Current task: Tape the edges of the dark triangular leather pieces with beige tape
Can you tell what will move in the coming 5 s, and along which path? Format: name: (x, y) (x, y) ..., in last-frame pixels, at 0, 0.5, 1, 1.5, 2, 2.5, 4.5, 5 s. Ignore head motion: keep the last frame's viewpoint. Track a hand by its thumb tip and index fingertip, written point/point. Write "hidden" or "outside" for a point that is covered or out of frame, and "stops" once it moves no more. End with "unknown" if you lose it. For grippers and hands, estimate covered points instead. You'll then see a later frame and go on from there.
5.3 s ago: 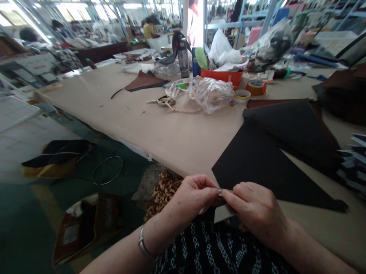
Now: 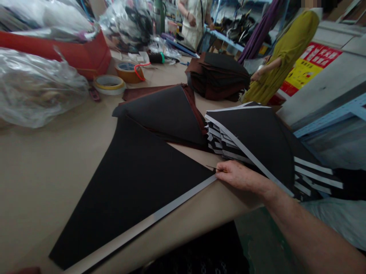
beige tape strip: (140, 227) (138, 228) (135, 235) (130, 244) (93, 272) outside hidden outside
small metal blade: (212, 168) (212, 170) (201, 175) (193, 180) (196, 181) (196, 182) (51, 248) outside
right hand: (219, 175)/(222, 180) (216, 175)/(220, 178) (197, 183)/(198, 187) (192, 189)/(194, 191) (192, 191)/(194, 189) (191, 190)/(193, 190) (61, 265)/(76, 260) outside

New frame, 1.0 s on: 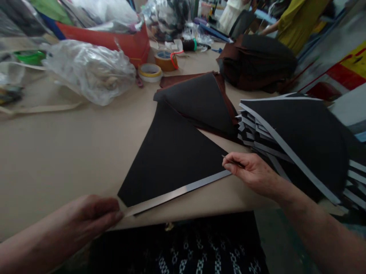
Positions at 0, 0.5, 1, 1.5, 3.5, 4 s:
beige tape strip: (172, 196) (167, 202) (142, 213) (134, 217) hidden (124, 219)
small metal blade: (230, 160) (218, 165) (222, 166) (222, 167) (121, 187) (126, 207)
left hand: (123, 217)/(104, 234) (96, 239)/(75, 259) (2, 273)/outside outside unknown
right hand: (226, 166)/(225, 171) (218, 173)/(219, 175) (218, 174)/(219, 173) (217, 174)/(218, 174) (127, 200)/(135, 200) (131, 217)/(137, 226)

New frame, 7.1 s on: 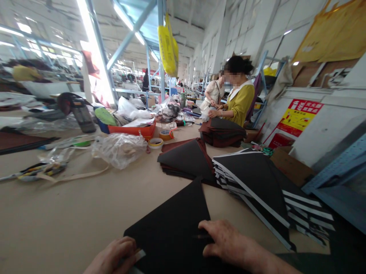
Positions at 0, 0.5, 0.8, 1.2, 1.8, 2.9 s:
dark triangular leather piece: (174, 232) (181, 228) (194, 257) stops
beige tape strip: hidden hidden (165, 235) (153, 234) (164, 230) (171, 205)
small metal blade: (202, 237) (202, 258) (202, 225) (183, 195) (175, 206) (205, 178)
right hand: (206, 259)/(199, 233) (210, 267)/(202, 246) (200, 231)/(197, 228) (172, 212)/(171, 213) (174, 221)/(177, 220) (204, 182)/(205, 185)

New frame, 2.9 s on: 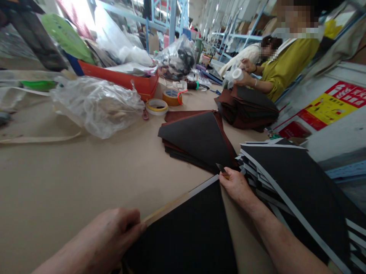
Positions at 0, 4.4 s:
beige tape strip: (174, 204) (81, 271)
small metal blade: (222, 170) (103, 245)
left hand: (148, 226)/(130, 243) outside/(67, 273)
right hand: (220, 175)/(221, 179) (127, 246)/(121, 253)

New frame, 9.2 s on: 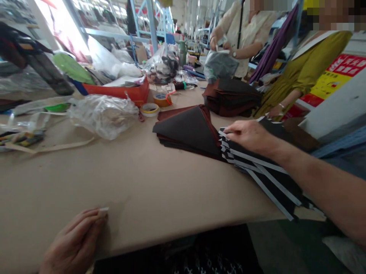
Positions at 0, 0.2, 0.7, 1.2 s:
dark triangular leather piece: (273, 156) (263, 152) stops
dark triangular leather piece: (188, 128) (188, 128) (179, 125) (152, 173)
beige tape strip: hidden (105, 211) (107, 212) (85, 221)
small metal blade: (224, 134) (188, 144) (185, 142) (180, 202)
right hand: (230, 133)/(227, 133) (188, 148)/(191, 142) (189, 142)/(191, 139) (186, 189)/(183, 189)

